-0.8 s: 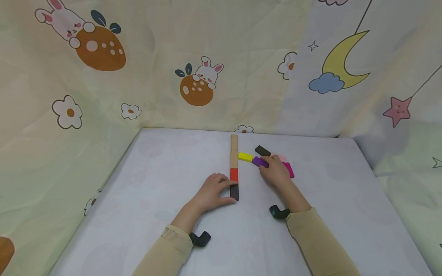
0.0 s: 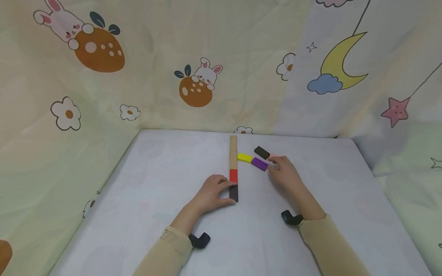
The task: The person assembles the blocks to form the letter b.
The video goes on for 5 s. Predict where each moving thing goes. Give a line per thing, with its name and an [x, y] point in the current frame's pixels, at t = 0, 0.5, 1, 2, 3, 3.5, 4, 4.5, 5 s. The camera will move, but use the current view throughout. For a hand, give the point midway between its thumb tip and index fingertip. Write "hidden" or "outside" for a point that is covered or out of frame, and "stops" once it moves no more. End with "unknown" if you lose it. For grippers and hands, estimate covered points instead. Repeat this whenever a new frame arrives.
magenta block: [287, 170] [286, 171] [286, 171] [286, 173] [281, 175] [272, 176] stops
right hand: [271, 164] [290, 171] [293, 171] [290, 174] [284, 175] [274, 176] stops

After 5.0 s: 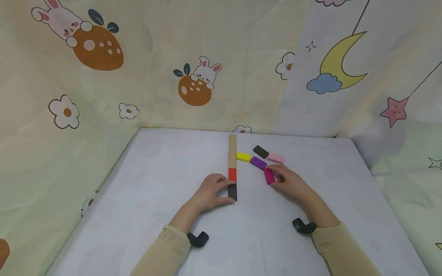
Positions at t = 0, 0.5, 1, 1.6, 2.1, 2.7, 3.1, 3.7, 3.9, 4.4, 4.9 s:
light pink block: [276, 158] [276, 158] [276, 158] [275, 159] [275, 159] [281, 163] [282, 165] [282, 164] [283, 164] [278, 178] [269, 190]
right hand: [271, 177] [271, 177] [274, 172] [282, 163] [281, 164] [283, 163] [284, 165] [285, 164] [285, 163] [280, 180] [272, 194]

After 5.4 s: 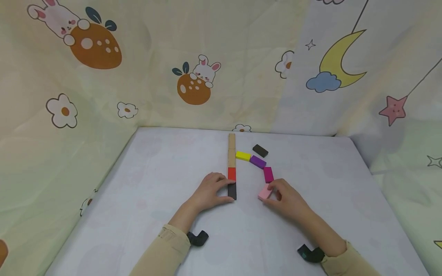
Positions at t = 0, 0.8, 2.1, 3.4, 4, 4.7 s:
right hand: [267, 196] [267, 196] [267, 194] [280, 166] [271, 150] [271, 152]

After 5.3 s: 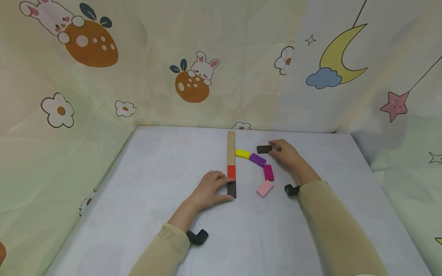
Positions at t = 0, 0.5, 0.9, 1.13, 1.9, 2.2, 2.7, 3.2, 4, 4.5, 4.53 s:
dark brown block: [264, 149] [268, 152] [274, 160] [269, 175] [249, 192] stops
right hand: [272, 148] [276, 151] [282, 161] [277, 176] [256, 194] [253, 195] stops

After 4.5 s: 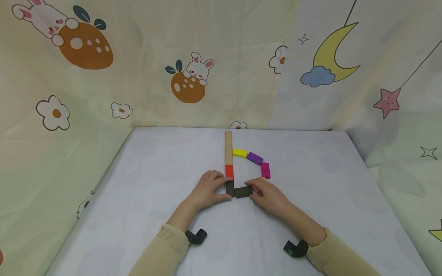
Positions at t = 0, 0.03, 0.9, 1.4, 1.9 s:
right hand: [249, 191] [248, 192] [269, 175] stops

